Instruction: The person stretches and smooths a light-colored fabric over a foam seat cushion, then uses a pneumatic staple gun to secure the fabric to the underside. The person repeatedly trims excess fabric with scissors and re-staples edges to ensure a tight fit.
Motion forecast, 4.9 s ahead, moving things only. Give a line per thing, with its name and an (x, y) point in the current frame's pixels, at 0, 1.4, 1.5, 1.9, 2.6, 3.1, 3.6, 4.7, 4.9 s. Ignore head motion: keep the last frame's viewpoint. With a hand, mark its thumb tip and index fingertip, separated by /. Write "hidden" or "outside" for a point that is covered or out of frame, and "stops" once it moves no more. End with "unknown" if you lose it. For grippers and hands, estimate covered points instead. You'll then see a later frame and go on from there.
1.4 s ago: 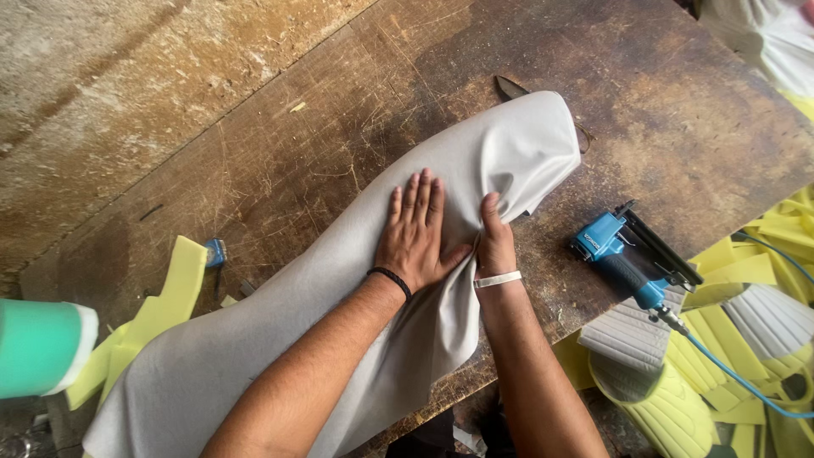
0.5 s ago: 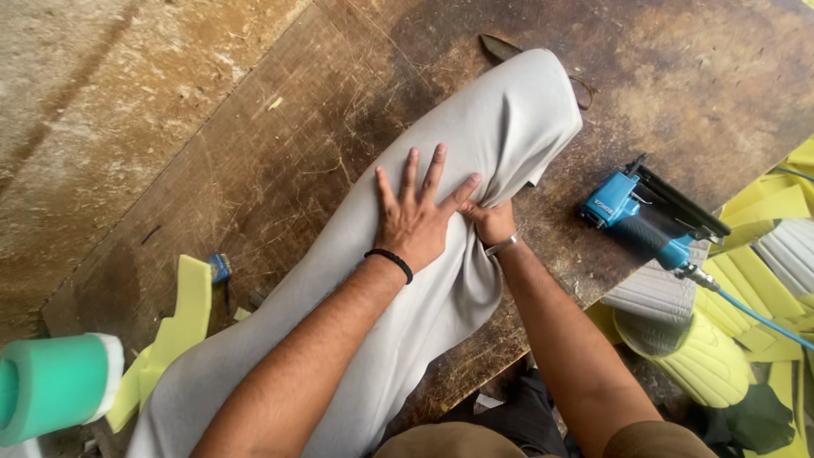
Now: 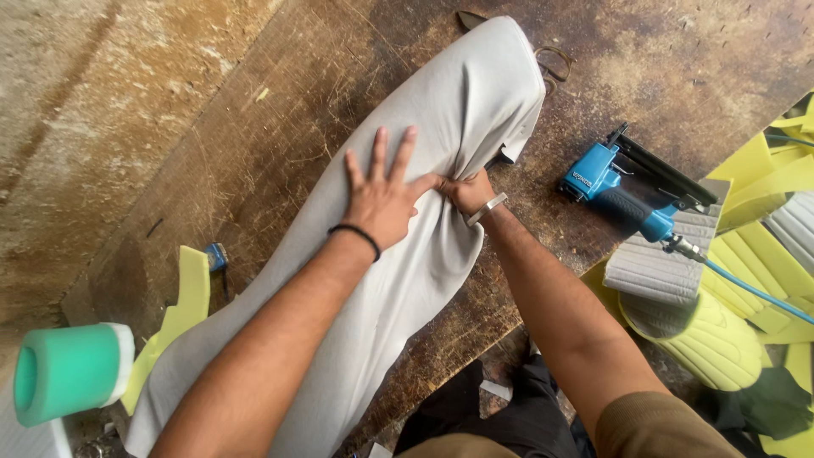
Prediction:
foam seat cushion with light gray fabric cover: (350, 261) (387, 248) (382, 245) (379, 242) (390, 233) (370, 238) (369, 222) (369, 220) (365, 216)
blue pneumatic staple gun: (626, 188) (626, 188) (626, 188) (626, 188) (626, 188) (626, 188) (592, 157) (522, 133) (518, 149)
left hand: (409, 205)/(436, 181) (477, 136)/(461, 70) (477, 135)/(461, 70) (470, 129)/(475, 78) (509, 99)/(508, 93) (500, 110)/(483, 23) (497, 109)/(484, 22) (483, 104)/(486, 20) (476, 109)/(487, 24)
right hand: (433, 178)/(436, 164) (518, 124)/(500, 135) (520, 124)/(505, 137) (517, 135)/(510, 149) (515, 120)/(512, 138) (496, 109)/(489, 119) (547, 181)/(591, 133) (512, 153)/(523, 148) (512, 162)/(528, 124)

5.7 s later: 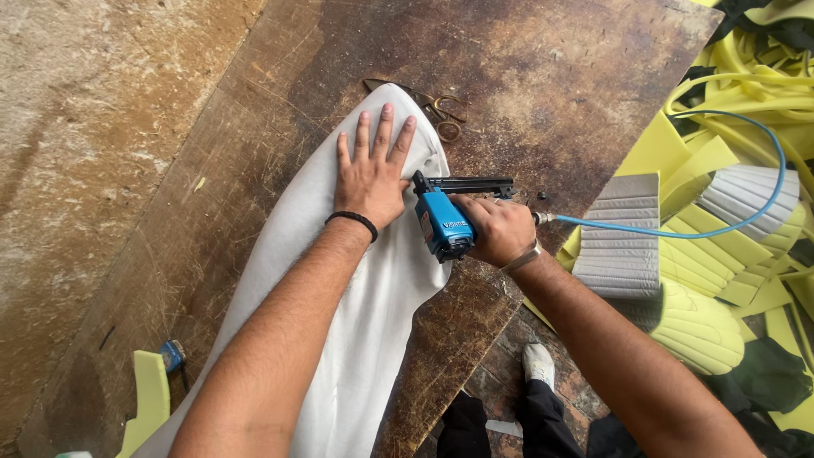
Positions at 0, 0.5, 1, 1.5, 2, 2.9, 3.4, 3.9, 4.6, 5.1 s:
foam seat cushion with light gray fabric cover: (318, 318) (317, 323) (307, 322) (305, 322) (300, 332) (291, 350) (285, 357) (279, 353) (288, 351) (289, 348)
blue pneumatic staple gun: (458, 214) (520, 193) (546, 169) (546, 169) (546, 169) (546, 169) (541, 171) (442, 289) (408, 273) (410, 271)
left hand: (406, 184)/(411, 118) (408, 184)/(410, 118) (421, 166)/(414, 118) (431, 171)/(427, 132) (334, 272)/(311, 233) (337, 255)/(375, 230) (336, 260)/(371, 237) (328, 259)/(371, 229) (362, 252)/(379, 224) (346, 260)/(382, 210)
right hand: (452, 230)/(453, 197) (513, 202)/(503, 174) (388, 223)/(392, 214) (406, 217)/(410, 208) (418, 208)/(415, 199) (386, 213)/(397, 210) (541, 211)/(555, 156) (459, 305)/(434, 268) (421, 296)/(410, 263) (425, 287)/(407, 258)

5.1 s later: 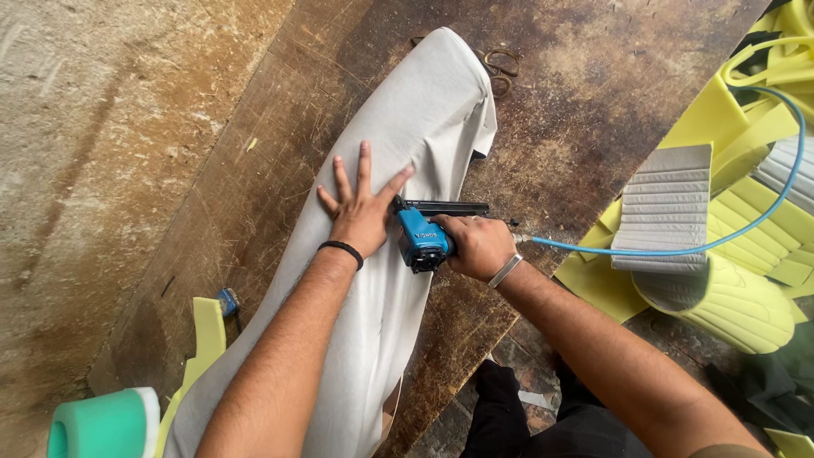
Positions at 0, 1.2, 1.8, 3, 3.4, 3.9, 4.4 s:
foam seat cushion with light gray fabric cover: (318, 290) (312, 299) (335, 273) (340, 321) (344, 337) (342, 324) (347, 312)
blue pneumatic staple gun: (432, 232) (515, 216) (584, 78) (611, 109) stops
large brass-handled scissors: (488, 64) (488, 64) (488, 64) (588, 98) (535, 114) (528, 114) (473, 147)
left hand: (374, 217)/(411, 171) (369, 227)/(385, 167) (430, 180)/(427, 128) (507, 177)/(499, 182) (502, 174)/(503, 168) (506, 177)/(505, 171) (520, 174)/(522, 174)
right hand: (446, 248)/(431, 219) (526, 234)/(509, 202) (579, 94)/(573, 82) (641, 107)/(636, 109) (613, 98)/(607, 91) (604, 92)/(603, 75) (534, 130)/(532, 106)

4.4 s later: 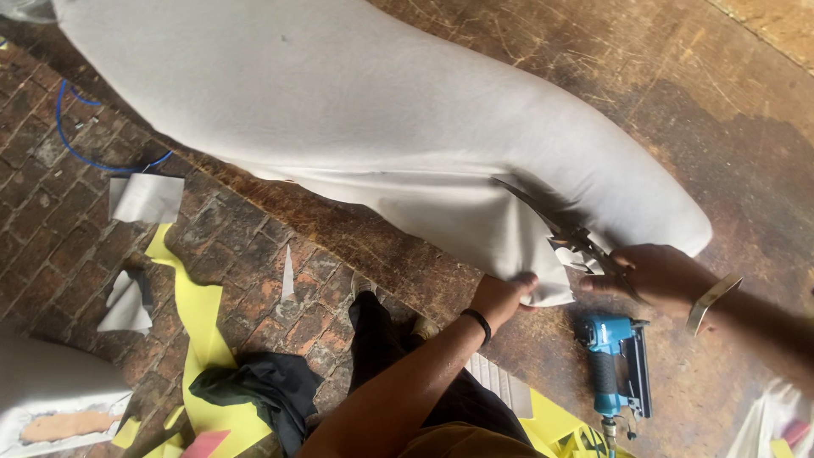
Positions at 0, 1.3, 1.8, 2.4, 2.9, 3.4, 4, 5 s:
foam seat cushion with light gray fabric cover: (375, 108) (373, 106) (359, 111) (362, 109) (374, 108) (391, 112) (405, 112) (388, 118)
large brass-handled scissors: (570, 232) (562, 203) (535, 204) (460, 204) (426, 206) (365, 217) (358, 215) (418, 156)
strip of gray fabric with dark backing: hidden (444, 227) (473, 283) (440, 263) (421, 265) (402, 274) (411, 284) (97, 229)
left hand: (533, 275)/(531, 276) (500, 183)/(459, 184) (488, 231)/(481, 235) (474, 280)/(461, 285) (471, 318)/(453, 314) (473, 352)/(463, 347) (467, 366)/(468, 361) outside
right hand: (584, 288)/(607, 283) (598, 245)/(625, 242) (561, 250)/(582, 230) (494, 245)/(510, 228) (456, 236)/(466, 218) (386, 255)/(404, 234) (376, 249)/(403, 238) (416, 204)/(428, 217)

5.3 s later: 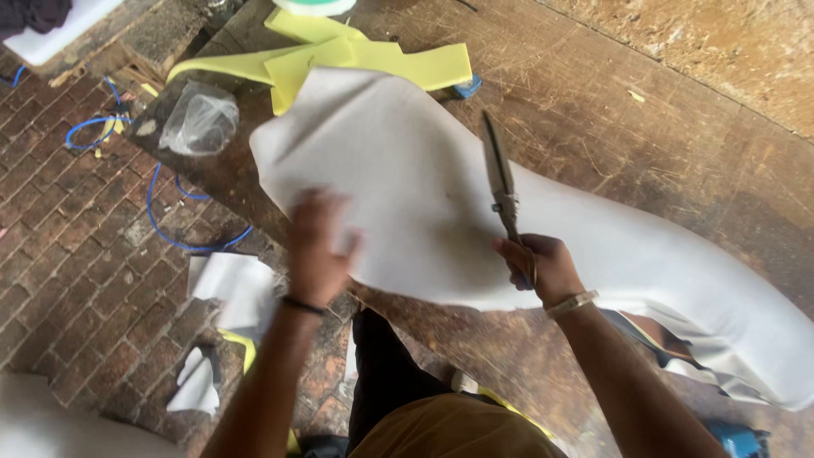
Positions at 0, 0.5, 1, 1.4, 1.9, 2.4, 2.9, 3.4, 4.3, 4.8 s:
foam seat cushion with light gray fabric cover: (509, 235) (531, 237) (522, 250) (510, 264) (520, 224) (644, 231) (671, 135) (584, 264) (576, 241) (523, 257)
large brass-handled scissors: (505, 204) (322, 67) (306, 46) (364, 49) stops
left hand: (357, 230)/(348, 198) (383, 158)/(367, 147) (385, 163)/(374, 124) (409, 136)/(390, 108) (401, 123)/(376, 86) (455, 167)/(437, 158) (569, 163)/(600, 199) (531, 337)/(534, 327) (589, 291)/(586, 307) (514, 358)/(521, 364)
right hand: (498, 240)/(507, 262) (308, 87)/(313, 92) (310, 62)/(313, 57) (628, 299)/(648, 319) (578, 289)/(559, 290) (802, 199)/(742, 249) (574, 219)/(579, 205) (510, 330)/(518, 296) (684, 372)/(710, 397) (696, 338)/(643, 308)

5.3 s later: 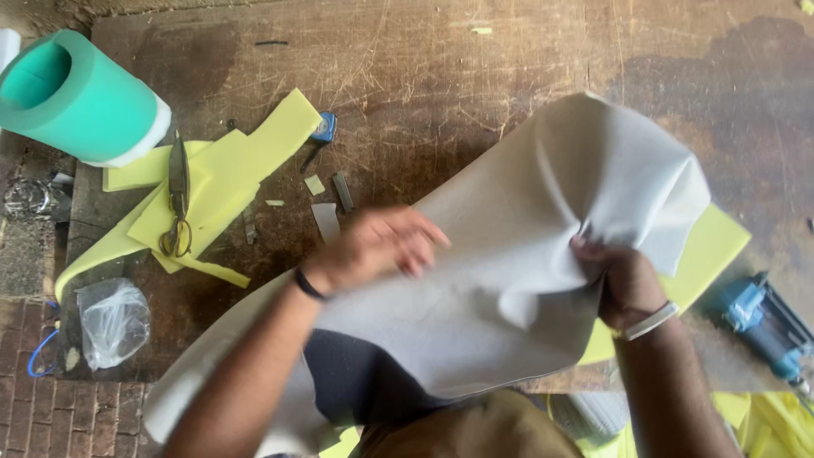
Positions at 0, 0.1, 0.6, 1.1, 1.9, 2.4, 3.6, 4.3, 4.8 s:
foam seat cushion with light gray fabric cover: (464, 293) (463, 293) (463, 273) (444, 249) (451, 256) (459, 228) (436, 231) (416, 271) (404, 253)
left hand: (410, 244)/(430, 244) (370, 182)/(386, 178) (397, 232)/(399, 235) (438, 239)/(447, 197) (452, 234)/(461, 194) (448, 229)/(462, 179) (450, 230)/(474, 212) (465, 224)/(487, 190) (469, 228)/(494, 182)
right hand: (582, 245)/(571, 227) (571, 255)/(559, 239) (511, 239)/(504, 238) (485, 180)/(475, 202) (513, 200)/(492, 212) (512, 226)/(491, 215) (683, 85)/(671, 61) (562, 323)/(548, 330) (736, 100)/(679, 98)

